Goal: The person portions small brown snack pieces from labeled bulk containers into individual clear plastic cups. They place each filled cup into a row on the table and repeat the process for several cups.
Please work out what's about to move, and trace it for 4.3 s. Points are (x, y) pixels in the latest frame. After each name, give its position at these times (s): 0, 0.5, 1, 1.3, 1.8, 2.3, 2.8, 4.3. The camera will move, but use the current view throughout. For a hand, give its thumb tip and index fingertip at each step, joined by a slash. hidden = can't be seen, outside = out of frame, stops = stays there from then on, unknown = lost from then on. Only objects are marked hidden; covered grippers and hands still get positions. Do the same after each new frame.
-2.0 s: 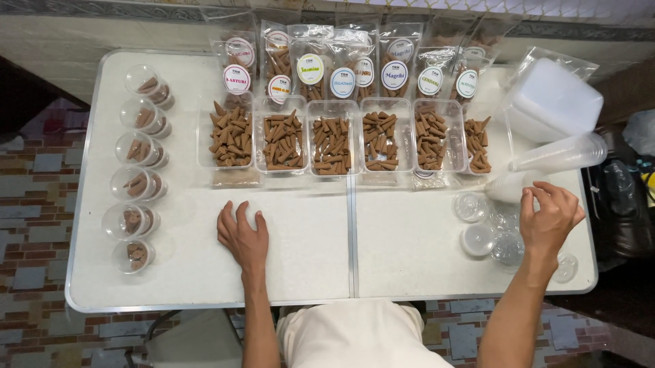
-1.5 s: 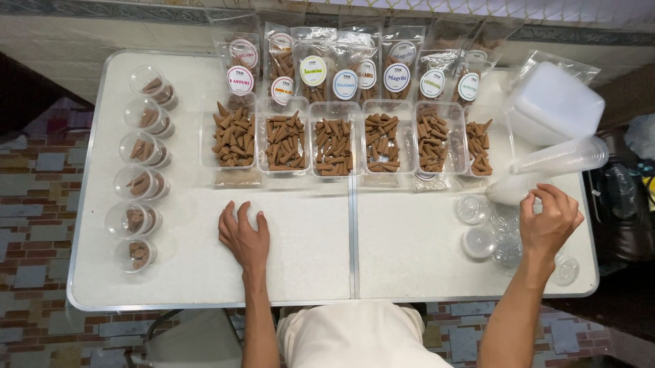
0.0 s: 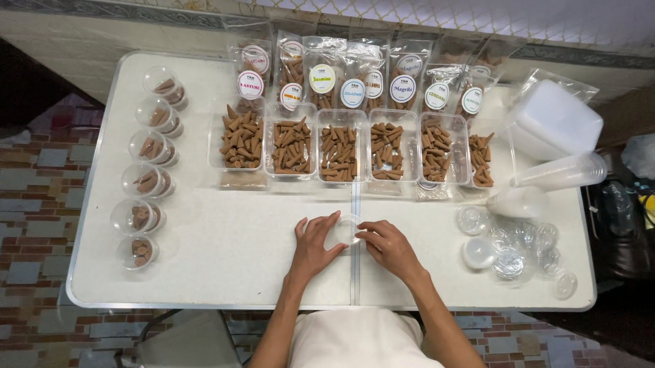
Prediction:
right hand: (368, 241)/(358, 236) (318, 177)/(310, 173) (254, 155)/(254, 145) (254, 147)/(251, 144) (248, 143)/(248, 144) (253, 148)/(251, 150) (254, 151)/(250, 152) (351, 226)/(349, 227)

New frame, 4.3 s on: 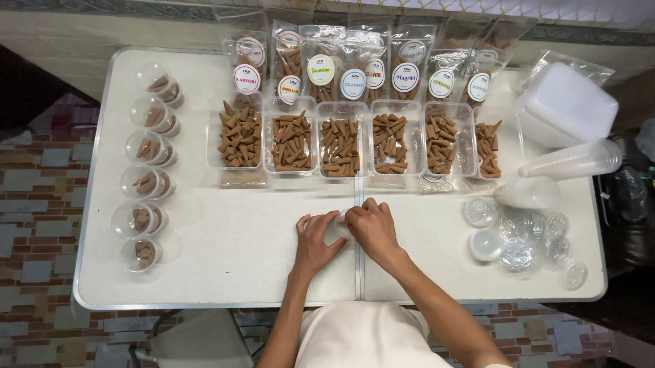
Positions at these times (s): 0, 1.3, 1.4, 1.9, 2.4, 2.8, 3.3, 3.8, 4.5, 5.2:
small brown cone: hidden hidden hidden hidden (294, 162) (345, 223) stops
right hand: (353, 222)/(350, 223) (251, 146)/(249, 145) (248, 141)/(249, 145) (244, 138)/(245, 141) (295, 167)/(291, 167) (355, 225)/(350, 224) (352, 224)/(350, 225) (283, 160)/(284, 155) (245, 148)/(242, 148) (273, 165)/(270, 157)

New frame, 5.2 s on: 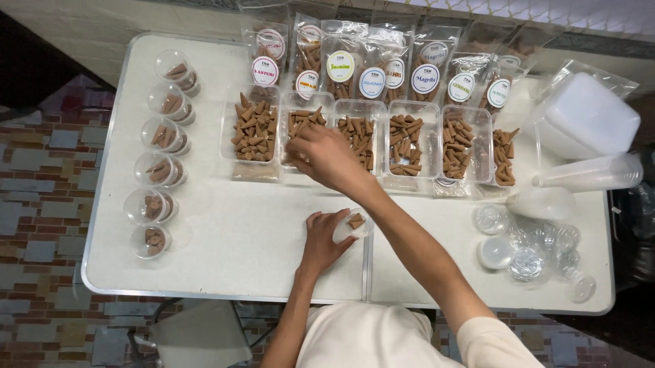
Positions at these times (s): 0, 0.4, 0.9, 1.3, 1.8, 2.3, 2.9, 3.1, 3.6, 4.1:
small brown cone: (289, 158) (363, 219) (359, 223) (360, 223) (361, 223) hidden hidden hidden hidden hidden
right hand: (291, 160)/(288, 151) (371, 221)/(371, 216) (368, 229)/(368, 223) (366, 229)/(368, 222) (366, 230)/(367, 223) (353, 203)/(353, 194) (257, 136)/(258, 135) (257, 132)/(256, 132) (264, 133)/(254, 130) (281, 153)/(273, 145)

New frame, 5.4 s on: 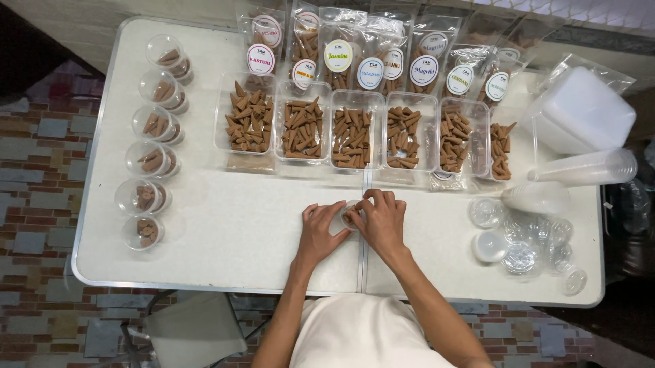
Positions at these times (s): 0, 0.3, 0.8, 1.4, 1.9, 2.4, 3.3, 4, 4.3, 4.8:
right hand: (354, 213)/(361, 211) (355, 213)/(361, 212) (354, 192)/(354, 188) (256, 116)/(257, 114) (249, 114)/(249, 113) (249, 113)/(250, 107) (363, 222)/(361, 219) (372, 214)/(370, 211) (495, 207)/(500, 202) (477, 259)/(492, 237)

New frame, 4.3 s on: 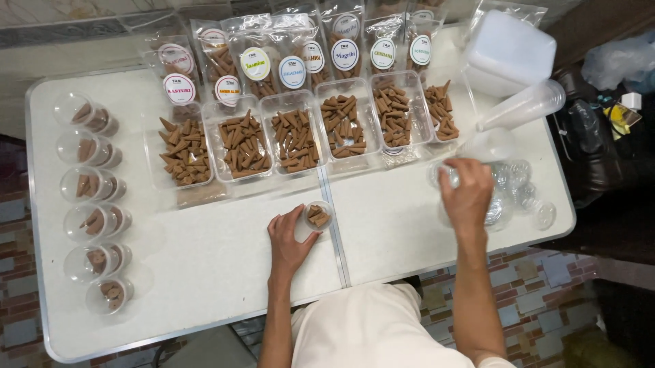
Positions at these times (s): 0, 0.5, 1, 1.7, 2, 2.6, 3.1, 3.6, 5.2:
clear plastic cup: (317, 216) (320, 215) (317, 216) (317, 218) (316, 217) (313, 221) (283, 223) (68, 330) (94, 309)
clear round cup lid: (455, 206) (456, 207) (452, 199) (318, 213) (318, 213) (316, 215) (287, 215) (79, 317) (88, 309)
left hand: (320, 232)/(302, 204) (320, 231)/(303, 204) (320, 231)/(304, 204) (321, 232)/(302, 204) (320, 231)/(302, 204) (320, 231)/(304, 205) (290, 234)/(271, 216) (110, 314)/(59, 336) outside
right hand: (443, 170)/(446, 164) (445, 222)/(454, 197) (429, 212)/(446, 187) (311, 235)/(308, 213) (315, 230)/(309, 212) (314, 230)/(310, 209) (324, 227)/(325, 198) (324, 226)/(325, 200) (328, 221)/(325, 201)

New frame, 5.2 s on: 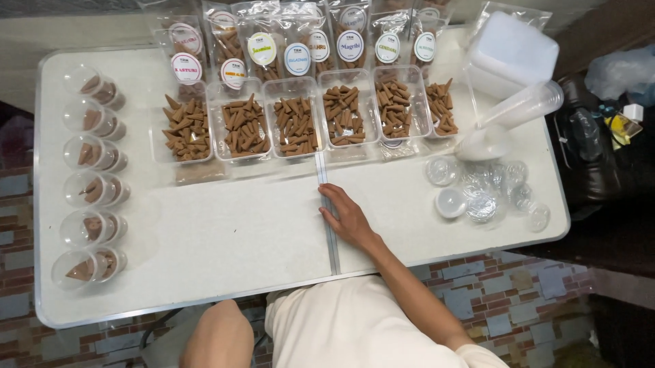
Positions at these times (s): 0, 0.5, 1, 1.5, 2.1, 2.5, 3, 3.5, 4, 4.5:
clear plastic cup: (492, 143) (492, 143) (492, 143) (492, 143) (497, 145) (498, 146) (362, 194) (335, 208) stops
left hand: (137, 363)/(122, 347) (165, 314)/(154, 313) (187, 337)/(172, 346) (238, 348)/outside (275, 229)/(269, 250) (270, 226)/(267, 247) (291, 222)/(287, 233) (336, 223)/(321, 194) stops
right hand: (320, 208)/(318, 188) (321, 208)/(318, 189) (320, 207)/(317, 188) (417, 171)/(425, 158) (496, 161)/(494, 155) (506, 158)/(502, 154) (374, 209)/(369, 205) (353, 218)/(346, 212) (456, 123)/(456, 113) (439, 115)/(441, 108)

